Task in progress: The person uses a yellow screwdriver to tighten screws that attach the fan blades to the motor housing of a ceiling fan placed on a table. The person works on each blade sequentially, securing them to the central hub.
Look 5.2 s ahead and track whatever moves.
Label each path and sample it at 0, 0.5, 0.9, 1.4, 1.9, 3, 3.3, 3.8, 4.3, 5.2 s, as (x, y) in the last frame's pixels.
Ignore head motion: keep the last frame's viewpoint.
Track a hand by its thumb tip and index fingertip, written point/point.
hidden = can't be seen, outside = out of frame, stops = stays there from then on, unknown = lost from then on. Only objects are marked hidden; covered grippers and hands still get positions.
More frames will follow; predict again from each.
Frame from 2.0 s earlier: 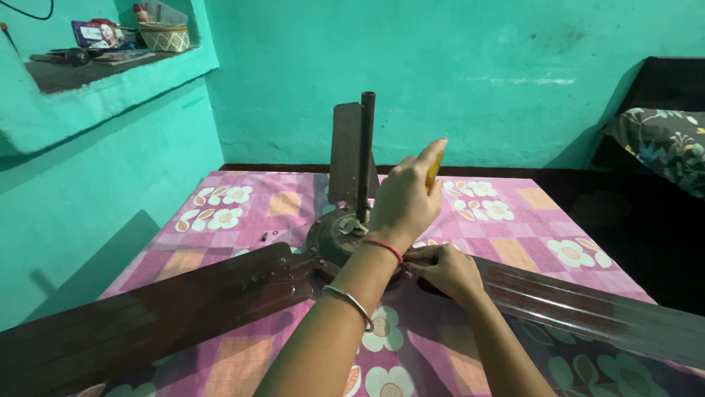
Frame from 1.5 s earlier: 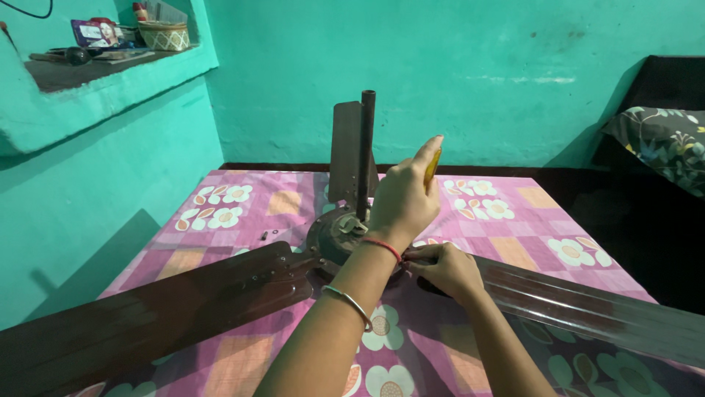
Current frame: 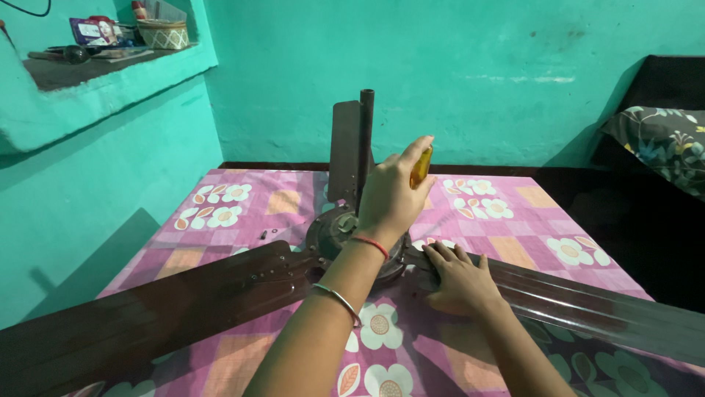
left hand: (432, 177)/(428, 134) (429, 177)/(433, 131) (435, 177)/(438, 127) (410, 198)/(408, 155) (379, 242)/(345, 200) (382, 253)/(350, 208) stops
right hand: (429, 303)/(427, 243) (426, 294)/(426, 245) (429, 242)/(430, 225) (423, 156)/(427, 125) (416, 166)/(432, 136) (414, 170)/(438, 126) (415, 173)/(437, 128) (414, 174)/(435, 130) (412, 176)/(431, 129) (407, 177)/(428, 131)

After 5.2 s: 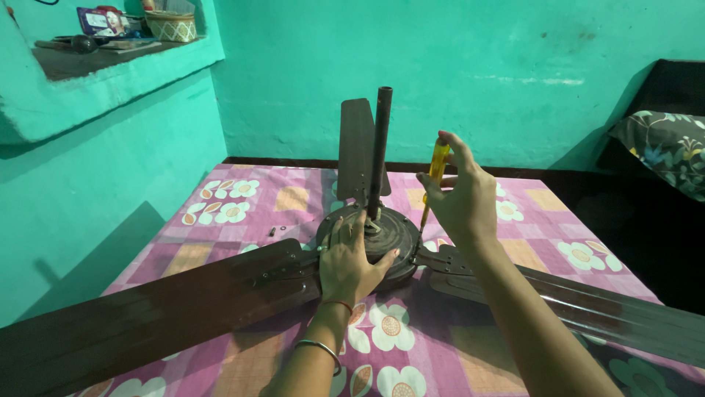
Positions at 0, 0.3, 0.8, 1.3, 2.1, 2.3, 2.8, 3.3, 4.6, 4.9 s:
right hand: (422, 177)/(446, 131) (423, 176)/(446, 128) (424, 181)/(446, 129) (427, 184)/(457, 126) (433, 181)/(468, 121) (432, 183)/(464, 123) (427, 185)/(458, 126) (427, 184)/(456, 123) (433, 184)/(470, 132) (439, 184)/(476, 131)

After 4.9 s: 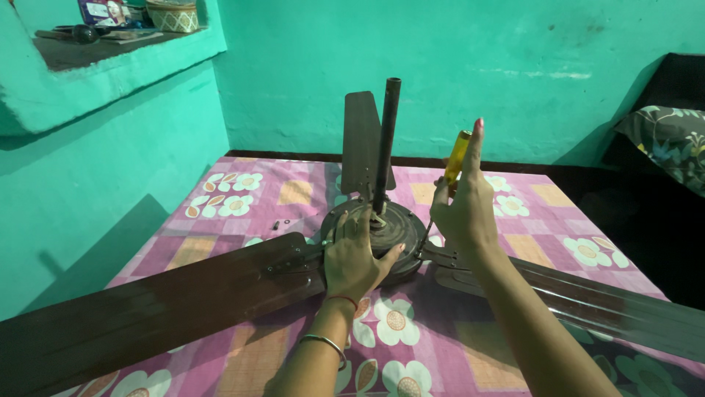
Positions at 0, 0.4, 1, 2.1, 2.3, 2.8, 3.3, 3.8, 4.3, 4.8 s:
yellow-handled screwdriver: (449, 178) (443, 177) (456, 179) (437, 237) (436, 248) (423, 241) (368, 195) (291, 166) (283, 184) (290, 196)
left hand: (399, 249)/(368, 204) (399, 249)/(368, 202) (399, 248)/(368, 202) (401, 247)/(368, 201) (401, 249)/(367, 201) (400, 250)/(369, 201) (346, 202)/(346, 195) (279, 177)/(278, 173) (255, 247)/(244, 231) (260, 250)/(243, 227)
right hand: (446, 179)/(486, 126) (433, 180)/(460, 122) (451, 178)/(486, 126) (439, 252)/(442, 238) (435, 257)/(436, 246) (425, 252)/(427, 242) (358, 203)/(373, 202) (285, 173)/(298, 172) (287, 195)/(291, 189) (300, 201)/(301, 198)

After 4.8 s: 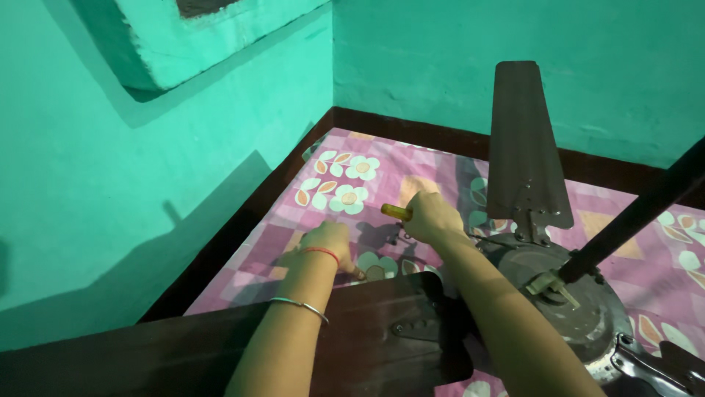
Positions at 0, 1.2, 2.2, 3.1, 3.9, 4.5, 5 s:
yellow-handled screwdriver: (399, 213) (464, 197) outside (697, 283) outside outside outside
left hand: (361, 281)/(340, 244) (350, 278)/(334, 254) (685, 304)/(688, 246) (687, 306)/outside outside outside outside
right hand: (411, 223)/(411, 217) (439, 207)/(456, 199) (686, 256)/(690, 238) (606, 357)/(606, 322) (596, 351)/(601, 312) (594, 349)/(602, 302) (600, 352)/(602, 322)

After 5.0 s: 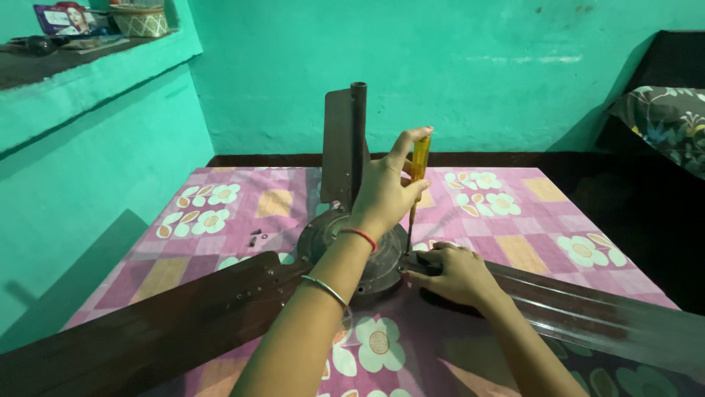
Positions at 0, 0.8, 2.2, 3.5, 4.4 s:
yellow-handled screwdriver: (418, 176) (452, 171) (418, 175) (421, 172) (429, 171)
dark brown fan blade: (567, 309) (575, 316) (566, 248) (559, 244) (558, 243)
left hand: (432, 183)/(427, 129) (460, 180)/(469, 136) (426, 180)/(427, 126) (437, 173)/(433, 128) (435, 172)/(446, 131)
right hand: (406, 277)/(417, 258) (409, 286)/(422, 252) (497, 259)/(487, 257) (481, 263)/(476, 264) (478, 266)/(475, 262)

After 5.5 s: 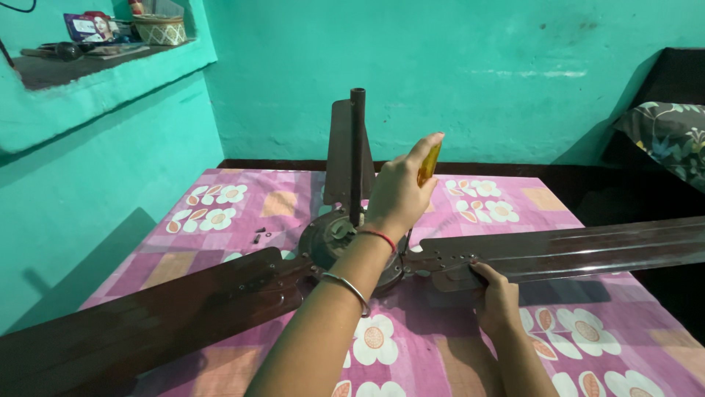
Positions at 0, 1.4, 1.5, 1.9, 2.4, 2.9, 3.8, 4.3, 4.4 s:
left hand: (436, 177)/(441, 131) (438, 179)/(441, 137) (434, 175)/(439, 134) (435, 177)/(434, 132) (428, 174)/(426, 129) (431, 170)/(433, 124) (434, 172)/(442, 129) stops
right hand: (476, 281)/(470, 265) (475, 262)/(472, 260) (474, 262)/(470, 260) (473, 268)/(469, 267) (478, 277)/(473, 264) (477, 267)/(475, 266) (473, 271)/(471, 268) (476, 265)/(474, 266) (476, 266)/(473, 266)

